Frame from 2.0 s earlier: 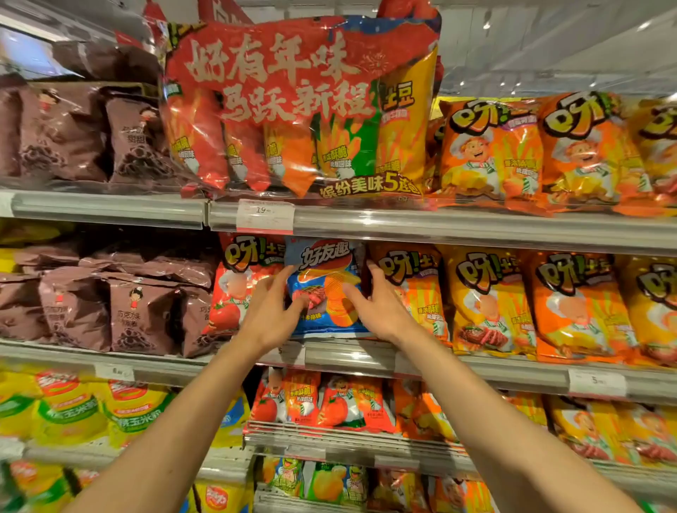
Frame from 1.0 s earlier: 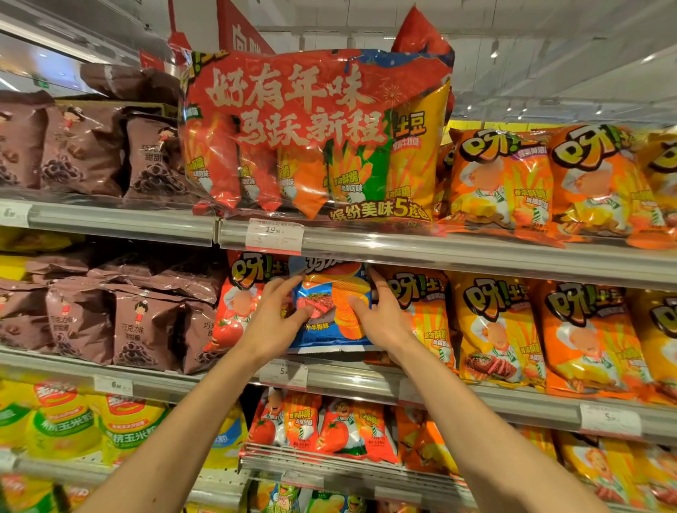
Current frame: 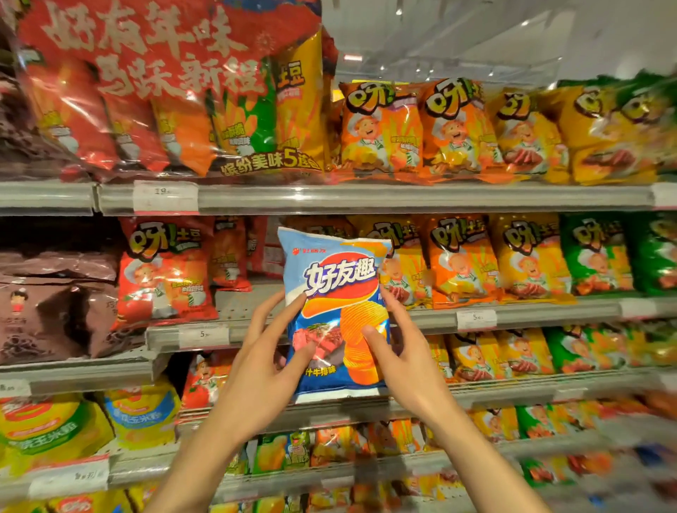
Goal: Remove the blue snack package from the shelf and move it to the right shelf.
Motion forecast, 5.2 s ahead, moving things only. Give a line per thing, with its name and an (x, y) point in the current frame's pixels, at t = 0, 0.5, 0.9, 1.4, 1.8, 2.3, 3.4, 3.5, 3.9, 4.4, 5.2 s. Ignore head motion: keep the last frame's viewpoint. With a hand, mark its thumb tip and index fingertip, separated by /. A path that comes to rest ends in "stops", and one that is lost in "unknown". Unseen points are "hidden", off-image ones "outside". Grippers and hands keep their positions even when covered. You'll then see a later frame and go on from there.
blue chip bag: (336, 314) (551, 339) outside outside outside outside outside outside outside outside outside
left hand: (314, 343)/(306, 293) (531, 366)/(536, 315) outside outside outside outside outside outside outside outside outside
right hand: (369, 327)/(379, 286) (587, 359)/(598, 316) outside outside outside outside outside outside outside outside outside

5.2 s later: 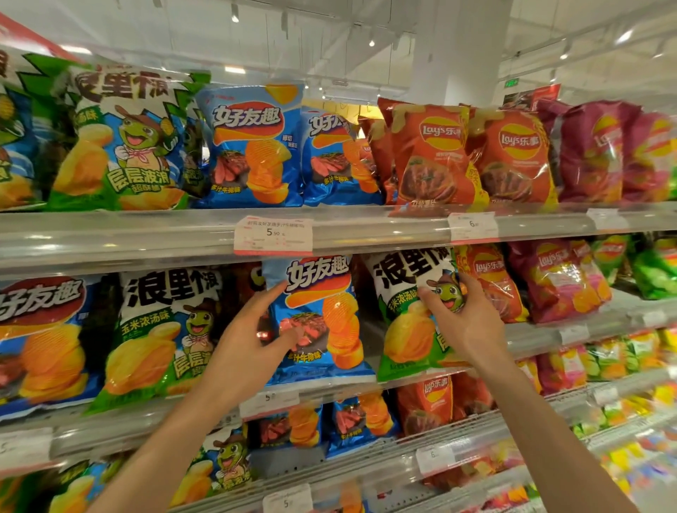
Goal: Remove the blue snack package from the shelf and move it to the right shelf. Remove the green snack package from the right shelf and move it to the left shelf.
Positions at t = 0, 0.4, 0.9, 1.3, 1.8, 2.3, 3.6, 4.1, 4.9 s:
blue chip bag: (317, 315) (362, 301) (373, 304) (369, 299) stops
green and white chip bag with a frog: (417, 311) (459, 321) (460, 326) (457, 328) (447, 326) (353, 337) outside outside outside
blue chip bag: (37, 344) (37, 344) (37, 344) (37, 344) (37, 344) (37, 344) (37, 344) (45, 338) outside
left hand: (299, 326)/(289, 277) (346, 305)/(335, 264) (366, 318)/(353, 282) (357, 313)/(339, 283) (387, 316)/(371, 285) (345, 340)/(311, 292) outside outside outside
right hand: (423, 286)/(457, 272) (472, 301)/(499, 289) (467, 308)/(488, 298) (464, 310)/(489, 300) (461, 310)/(483, 297) (369, 323)/(399, 301) outside/(31, 309) outside/(86, 304) outside/(46, 308)

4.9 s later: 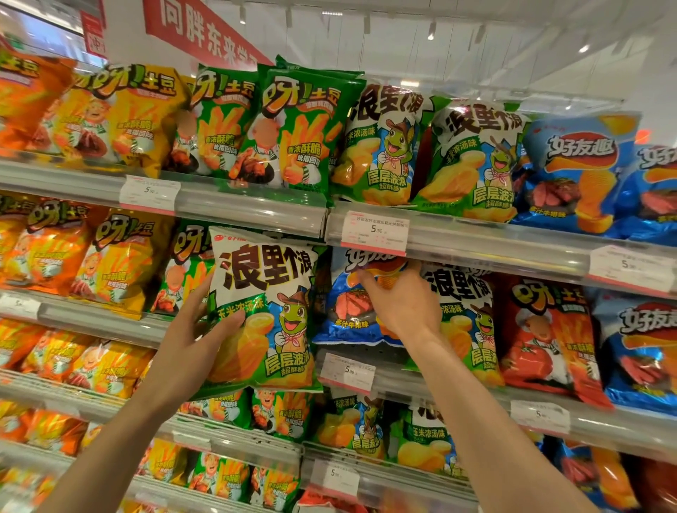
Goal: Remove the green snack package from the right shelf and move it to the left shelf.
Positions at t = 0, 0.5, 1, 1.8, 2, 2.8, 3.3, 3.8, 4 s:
green and white chip bag with a frog: (260, 312) (322, 313) (367, 302) (376, 304) (378, 304) (371, 306) stops
blue chip bag: (364, 296) (443, 327) (498, 349) (499, 351) (499, 351) (528, 360) (519, 350) (502, 347) (495, 346)
red tomato snack bag: (548, 338) (548, 338) (548, 338) (548, 338) (548, 338) (548, 338) (573, 336) (559, 332) (560, 330)
left hand: (241, 310)/(217, 269) (306, 307)/(284, 265) (354, 287)/(341, 256) (380, 316)/(375, 284) (384, 315)/(376, 284) (529, 371)/(493, 308) (511, 349)/(484, 290) (498, 348)/(465, 288) (491, 347)/(460, 289)
right hand: (357, 267)/(393, 280) (444, 297)/(501, 287) (507, 324)/(562, 315) (506, 331)/(551, 315) (509, 334)/(555, 316) (554, 348)/(577, 325) (565, 326)/(602, 321) (541, 323)/(593, 315) (542, 315)/(593, 298)

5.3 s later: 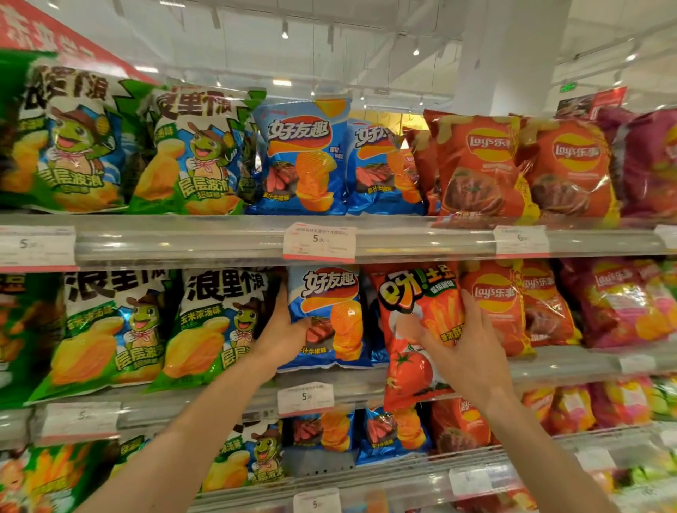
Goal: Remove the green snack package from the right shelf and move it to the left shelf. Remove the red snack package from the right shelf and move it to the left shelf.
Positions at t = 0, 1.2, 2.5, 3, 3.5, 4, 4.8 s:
red tomato snack bag: (425, 331) (399, 345) outside outside outside outside outside
left hand: (306, 319)/(294, 280) (382, 347)/(365, 304) outside outside outside outside outside
right hand: (410, 323)/(464, 287) (412, 337)/(443, 309) outside outside outside outside outside

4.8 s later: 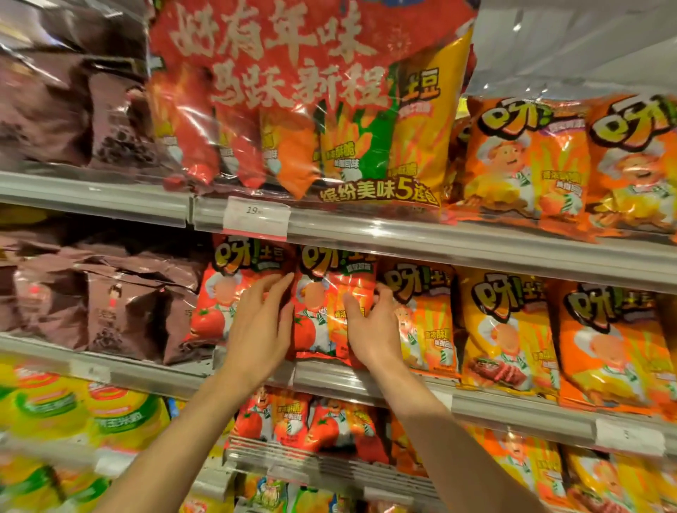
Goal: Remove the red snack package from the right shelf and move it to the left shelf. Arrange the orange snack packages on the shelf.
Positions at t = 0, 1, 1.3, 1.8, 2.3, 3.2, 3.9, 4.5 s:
orange snack bag: (613, 347) (613, 347) (613, 347) (613, 347) (613, 347) (612, 348) (628, 347) (631, 350)
left hand: (290, 304)/(288, 277) (264, 307)/(265, 277) (266, 310)/(267, 279) (269, 305)/(264, 275) (445, 336)/(425, 290) (626, 351)/(587, 307) (652, 347)/(613, 301) (661, 348)/(603, 288)
right hand: (350, 290)/(376, 282) (319, 293)/(341, 271) (300, 303)/(328, 284) (312, 299)/(334, 270) (524, 320)/(549, 291) (651, 352)/(669, 320) (670, 342)/(676, 314) outside

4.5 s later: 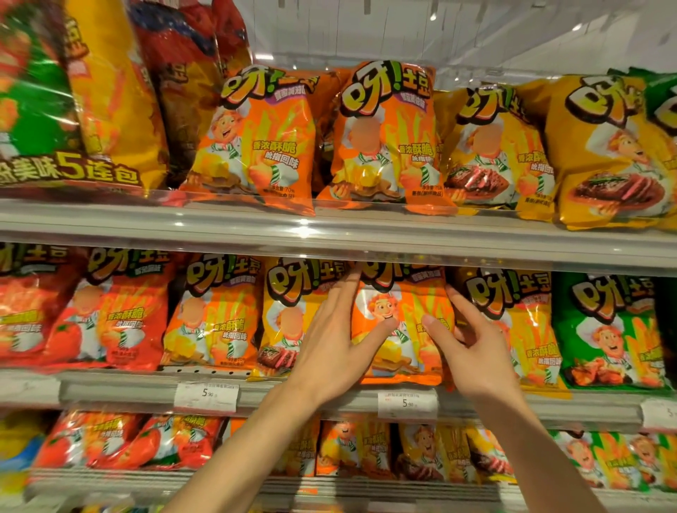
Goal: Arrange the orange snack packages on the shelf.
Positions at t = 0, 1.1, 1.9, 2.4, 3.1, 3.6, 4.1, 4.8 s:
orange snack bag: (402, 322) (251, 322) (306, 319) (314, 315) (315, 315) (313, 315) stops
yellow steak snack bag: (296, 315) (326, 313) (409, 323) (407, 320) (402, 321) (406, 318) (411, 312) (411, 312)
left hand: (395, 317)/(360, 262) (220, 316)/(195, 260) (286, 312)/(263, 267) (296, 311)/(283, 276) (338, 314)/(326, 276) (340, 324)/(320, 284) (322, 400)/(296, 345) (32, 373)/(50, 325)
right hand: (427, 313)/(451, 279) (316, 294)/(353, 289) (428, 294)/(461, 287) (428, 304)/(449, 302) (384, 308)/(414, 276) (396, 316)/(430, 286) (384, 411)/(418, 369) (166, 384)/(237, 351)

